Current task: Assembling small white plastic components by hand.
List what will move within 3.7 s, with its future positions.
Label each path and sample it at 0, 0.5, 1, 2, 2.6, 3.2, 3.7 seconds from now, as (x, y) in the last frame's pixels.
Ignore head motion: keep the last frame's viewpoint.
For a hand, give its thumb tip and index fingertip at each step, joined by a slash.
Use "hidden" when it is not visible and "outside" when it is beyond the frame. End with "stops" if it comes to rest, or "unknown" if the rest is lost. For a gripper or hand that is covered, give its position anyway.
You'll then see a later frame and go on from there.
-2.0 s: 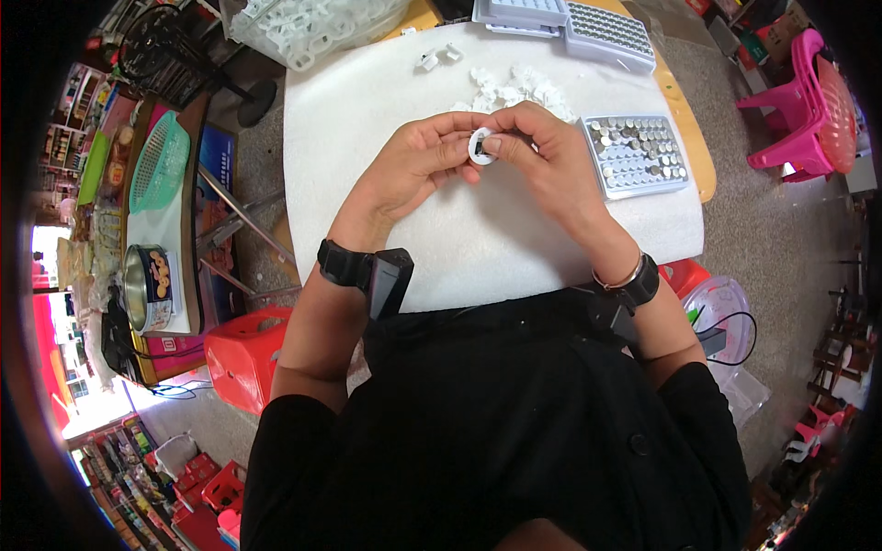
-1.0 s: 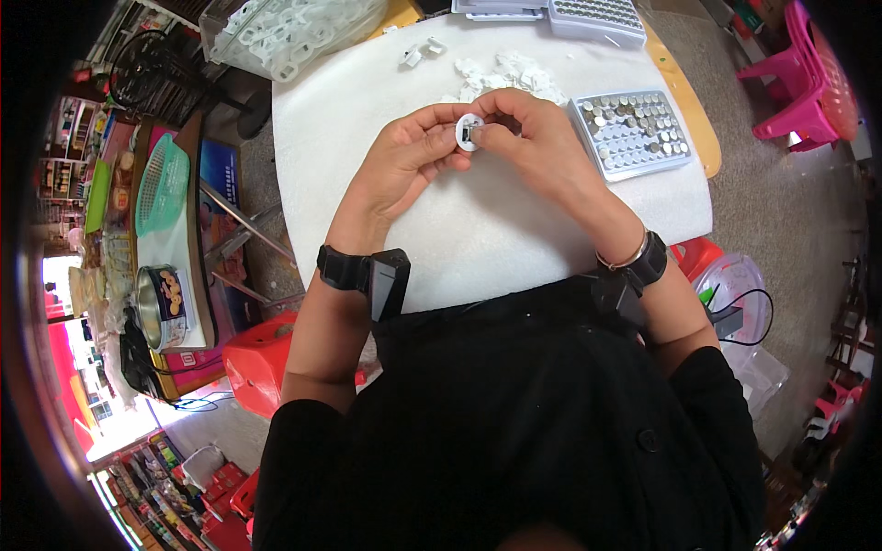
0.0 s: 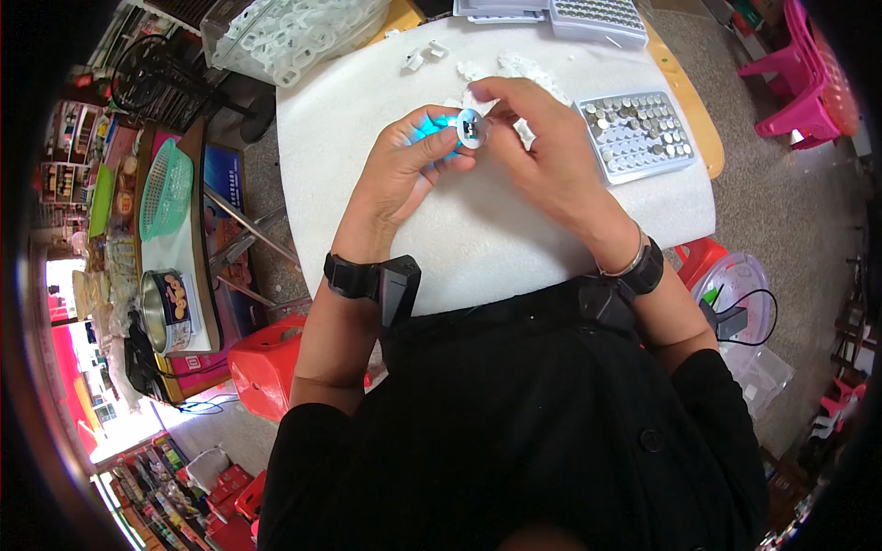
round white plastic LED housing: (470, 129) (460, 126) (465, 134) (409, 87) stops
small white plastic cover: hidden hidden hidden hidden (490, 155) (490, 155) (466, 177)
left hand: (454, 129)/(464, 116) (444, 124)/(459, 109) (440, 114)/(473, 119) (378, 95)/(411, 93) (382, 97)/(411, 93) (383, 94)/(409, 91) (387, 95)/(416, 87)
right hand: (491, 127)/(482, 109) (476, 146)/(474, 128) (486, 125)/(482, 114) (511, 126)/(503, 121) (507, 152)/(501, 141) (479, 180)/(479, 174) (479, 183)/(481, 178)

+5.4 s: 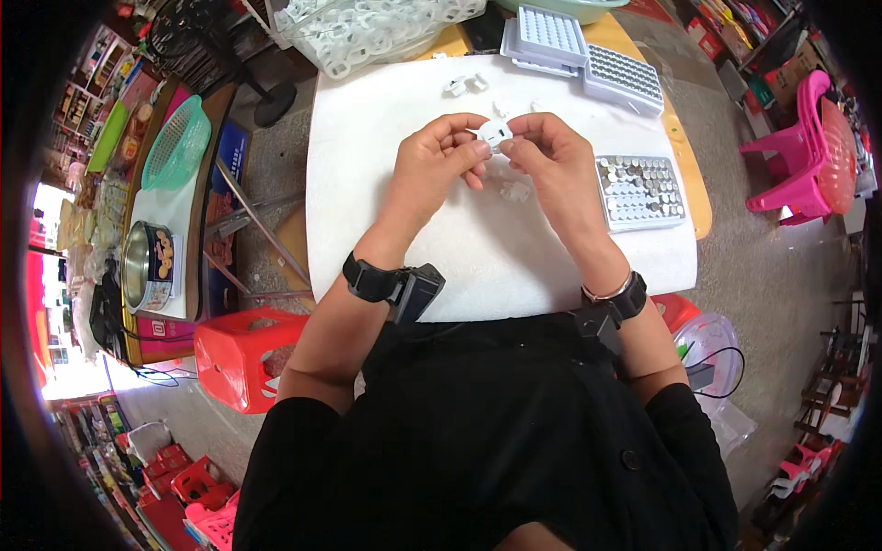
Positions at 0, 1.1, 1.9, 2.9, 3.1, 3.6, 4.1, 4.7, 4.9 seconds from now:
round white plastic LED housing: (493, 136) (484, 144) (488, 154) hidden hidden hidden hidden hidden hidden
round white plastic LED housing: (478, 83) (478, 83) (478, 83) (481, 77) (464, 81) (463, 132) (489, 152) stops
small white plastic cover: (495, 132) (485, 141) (490, 153) hidden hidden hidden hidden hidden hidden
left hand: (481, 141)/(485, 124) (481, 156)/(483, 138) (471, 132)/(482, 138) (465, 135)/(474, 139) (453, 129)/(465, 134) (447, 130)/(474, 103) (465, 139)/(488, 136) (454, 144)/(468, 128) (456, 144)/(473, 129)
right hand: (511, 144)/(511, 133) (498, 152)/(500, 145) (519, 156)/(516, 151) (483, 70)/(484, 64) (475, 84)/(467, 75) (519, 123)/(507, 108) (516, 149)/(507, 137) (629, 164)/(624, 154) (650, 184)/(647, 177)

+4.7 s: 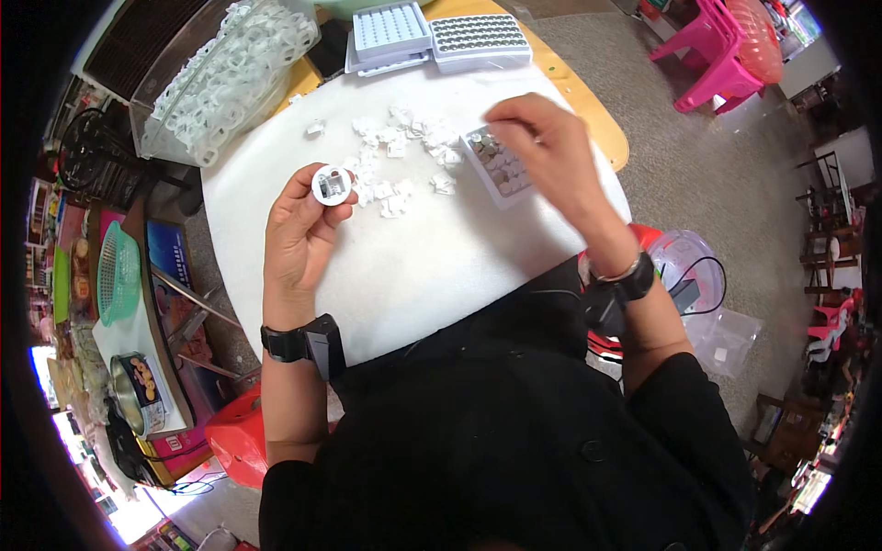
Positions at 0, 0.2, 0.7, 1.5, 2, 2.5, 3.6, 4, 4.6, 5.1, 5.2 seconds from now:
round white plastic LED housing: (331, 185) (335, 184) (354, 180) (372, 191) (372, 181) (350, 188) (368, 182) (373, 190) (376, 206) (376, 190) (379, 193)
silver button cell battery: hidden (523, 129) (494, 143) (369, 193) (369, 184) (349, 189) hidden hidden hidden hidden hidden
silver button cell battery: hidden hidden hidden hidden hidden (514, 124) (363, 186) (369, 194) hidden hidden hidden
left hand: (315, 190)/(327, 166) (316, 190)/(331, 165) (333, 188)/(348, 164) (352, 199)/(362, 176) (350, 187)/(367, 167) (331, 195)/(347, 172) (345, 188)/(362, 165) (359, 195)/(367, 156) (364, 212)/(377, 166) (355, 192)/(371, 164) (359, 193)/(374, 163)
right hand: (500, 128)/(493, 120) (539, 136)/(533, 130) (506, 143)/(503, 137) (381, 193)/(378, 184) (383, 179)/(382, 164) (528, 123)/(522, 120) (376, 185)/(373, 174) (374, 187)/(373, 177) (377, 212)/(377, 198) (374, 193)/(377, 187) (374, 193)/(375, 188)

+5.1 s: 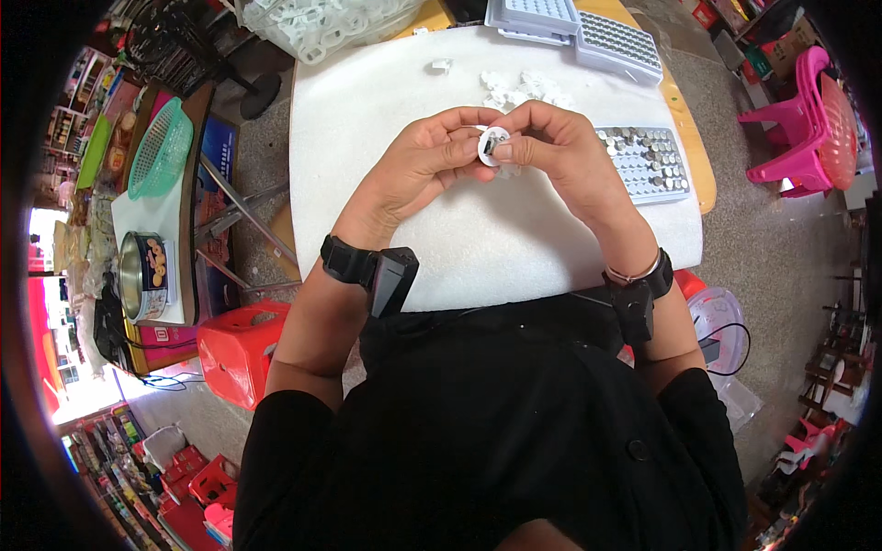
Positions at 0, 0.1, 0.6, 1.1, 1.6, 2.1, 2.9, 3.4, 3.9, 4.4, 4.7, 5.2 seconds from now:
round white plastic LED housing: (493, 146) (494, 149) (489, 142) (486, 132) (479, 133) (487, 126) (486, 131) (480, 134) (483, 127) (480, 136) (494, 121) (448, 89)
left hand: (482, 139)/(498, 118) (485, 141)/(501, 119) (475, 133)/(493, 113) (471, 127)/(486, 110) (475, 131)/(487, 116) (469, 122)/(483, 109) (471, 127)/(482, 113) (472, 127)/(478, 116) (466, 124)/(475, 110) (461, 119)/(487, 119) (480, 126)/(497, 110) (427, 97)/(449, 89)
right hand: (500, 148)/(501, 143) (499, 147)/(498, 143) (504, 136)/(495, 128) (500, 139)/(492, 111) (495, 144)/(498, 117) (505, 131)/(506, 108) (501, 138)/(502, 113) (490, 142)/(495, 115) (491, 147)/(499, 131) (501, 133)/(497, 116) (515, 125)/(510, 122) (532, 166)/(523, 162)

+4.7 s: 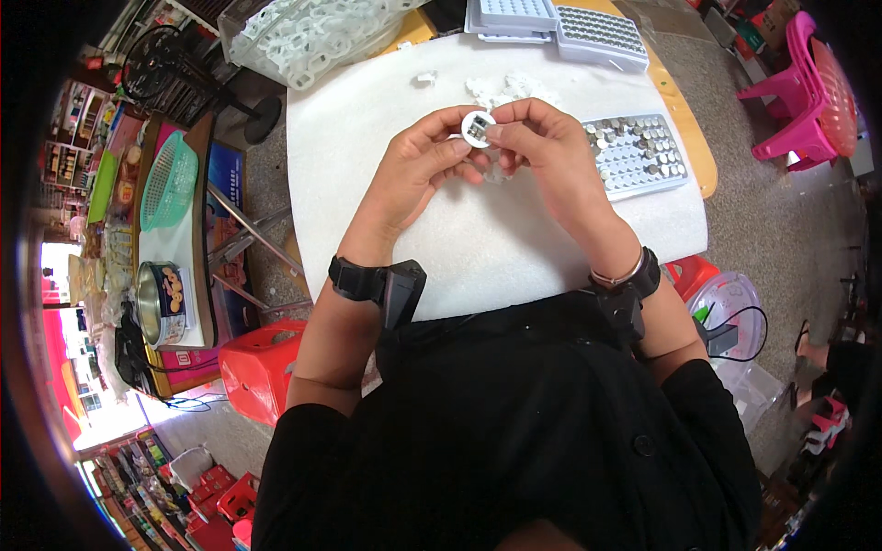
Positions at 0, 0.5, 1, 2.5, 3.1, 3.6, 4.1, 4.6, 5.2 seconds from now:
round white plastic LED housing: (478, 128) (431, 102) (437, 105) (458, 123) (473, 133) (479, 123) (468, 130) (469, 134) (507, 156)
small white plastic cover: hidden (496, 171) (506, 166) (509, 153) (481, 134) (480, 120) (469, 127) (470, 130) (508, 154)
left hand: (465, 135)/(481, 116) (412, 112)/(433, 101) (419, 115)/(437, 106) (439, 133)/(458, 111) (456, 144)/(471, 121) (464, 137)/(469, 116) (463, 140)/(465, 119) (464, 142)/(466, 123) (474, 155)/(483, 140)
right hand: (498, 129)/(494, 127) (523, 167)/(514, 164) (522, 162)/(512, 158) (525, 151)/(516, 143) (502, 137)/(489, 127) (498, 132)/(496, 120) (486, 139)/(487, 134) (488, 142)/(488, 134) (524, 150)/(523, 140)

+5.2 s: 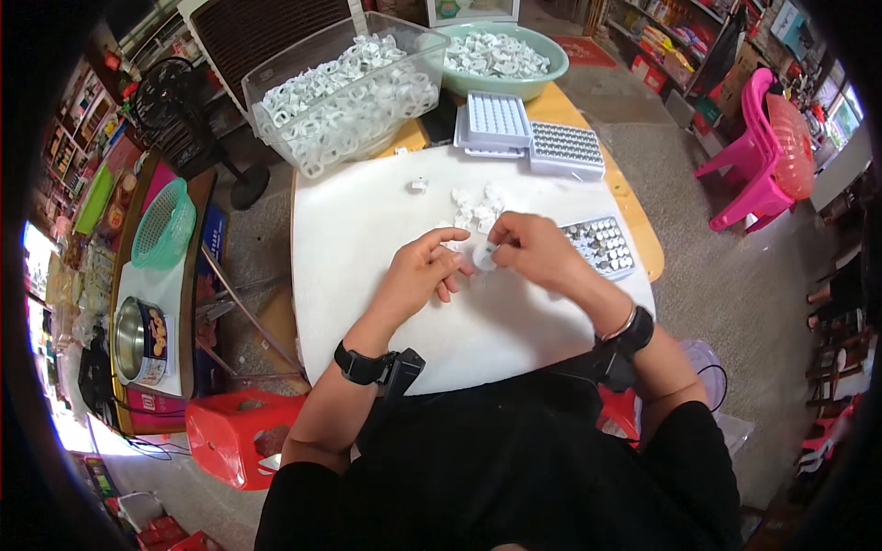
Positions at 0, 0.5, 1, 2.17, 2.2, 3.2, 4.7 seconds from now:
round white plastic LED housing: (418, 185) (418, 185) (417, 202) (450, 252) (449, 254) (467, 247) (452, 243)
silver button cell battery: hidden hidden hidden hidden hidden (546, 246) (451, 244)
left hand: (459, 255)/(466, 242) (434, 231)/(439, 222) (399, 210)/(413, 204) (433, 238)/(459, 241) (430, 240)/(456, 242) (451, 242)/(465, 231) (435, 241)/(453, 232)
right hand: (500, 252)/(499, 243) (456, 170)/(453, 159) (427, 206)/(420, 193) (480, 243)/(468, 236) (481, 244)/(470, 236) (558, 251)/(554, 245) (592, 251)/(590, 246)

